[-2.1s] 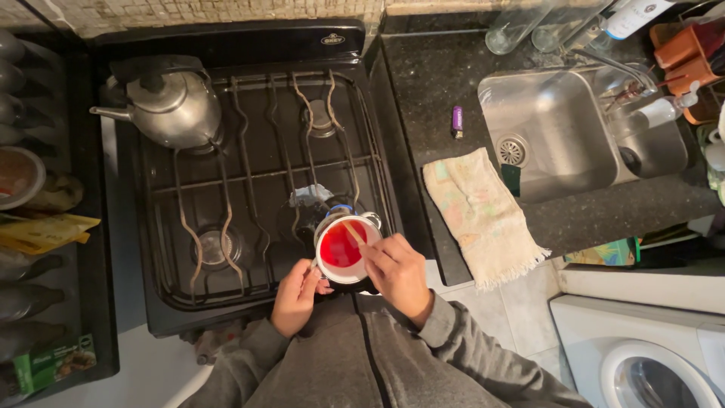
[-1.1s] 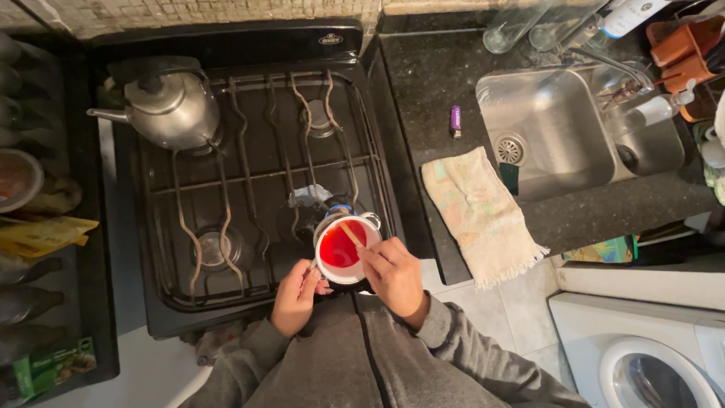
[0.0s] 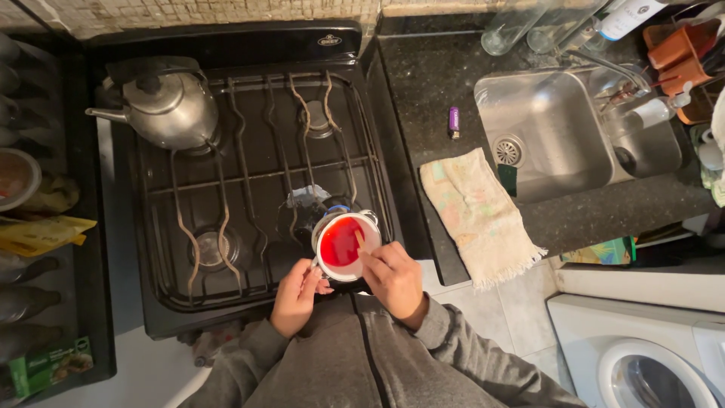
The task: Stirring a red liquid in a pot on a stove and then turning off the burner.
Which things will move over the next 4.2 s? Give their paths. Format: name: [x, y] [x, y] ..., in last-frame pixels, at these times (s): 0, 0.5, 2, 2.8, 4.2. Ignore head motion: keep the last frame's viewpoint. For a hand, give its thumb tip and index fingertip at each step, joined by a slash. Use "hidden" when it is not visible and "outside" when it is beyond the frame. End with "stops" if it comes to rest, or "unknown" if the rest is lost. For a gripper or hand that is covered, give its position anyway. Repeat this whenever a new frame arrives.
wooden stirring stick: [361, 243] [362, 245] [346, 262] [353, 258] [354, 247]

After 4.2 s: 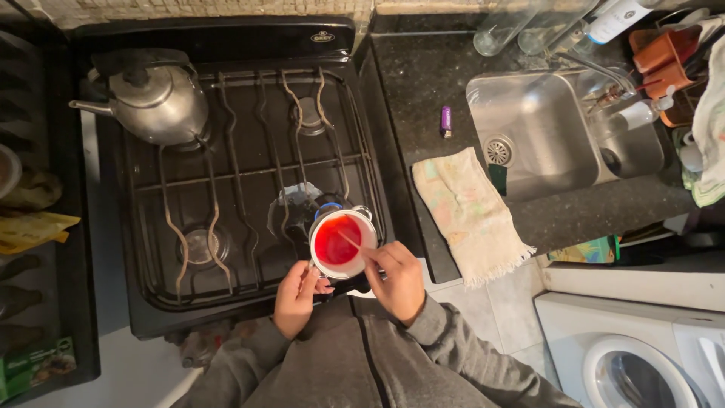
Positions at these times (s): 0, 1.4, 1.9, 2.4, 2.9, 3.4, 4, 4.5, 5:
wooden stirring stick: [352, 244] [350, 258] [349, 260] [350, 257] [350, 261] [349, 264] [349, 263] [351, 264] [354, 234]
right hand: [367, 262]/[364, 251] [364, 267]/[359, 261] [361, 267]/[358, 267] [363, 260]/[360, 261] [364, 265]/[363, 266] [361, 263]/[363, 268] [359, 266]/[363, 272] [362, 267]/[364, 272] [366, 239]/[365, 241]

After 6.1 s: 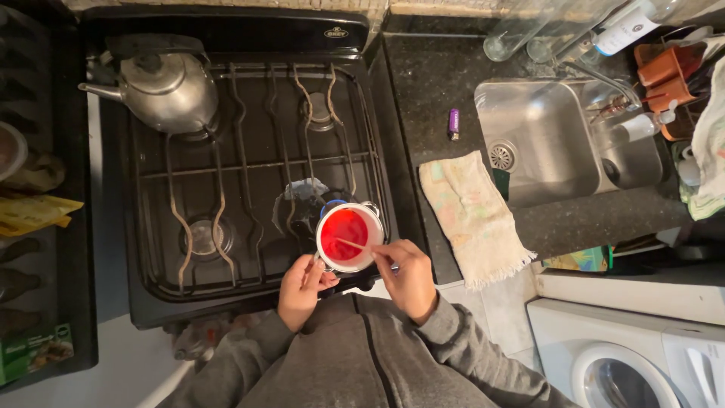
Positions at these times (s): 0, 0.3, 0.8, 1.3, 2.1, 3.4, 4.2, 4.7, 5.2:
wooden stirring stick: [353, 244] [355, 257] [370, 254] [375, 246] [358, 229] [346, 247] [351, 255] [347, 257] [354, 248]
right hand: [373, 255]/[373, 251] [363, 264]/[364, 260] [369, 265]/[375, 269] [378, 258]/[379, 256] [365, 241]/[366, 239] [354, 254]/[355, 251] [357, 258]/[364, 261] [353, 263]/[355, 261] [361, 259]/[364, 261]

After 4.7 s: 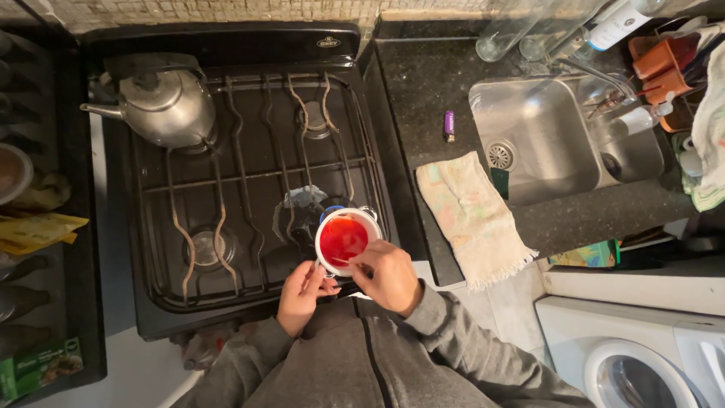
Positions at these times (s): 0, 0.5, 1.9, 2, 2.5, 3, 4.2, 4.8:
wooden stirring stick: [343, 261] [350, 251] [362, 235] [364, 233] [364, 231] [356, 235] [351, 228] [363, 243]
right hand: [350, 266]/[351, 264] [357, 262]/[361, 264] [374, 244]/[372, 241] [375, 244]/[373, 240] [377, 242]/[373, 237] [367, 246]/[366, 240] [363, 241]/[362, 233] [375, 254]/[372, 244]

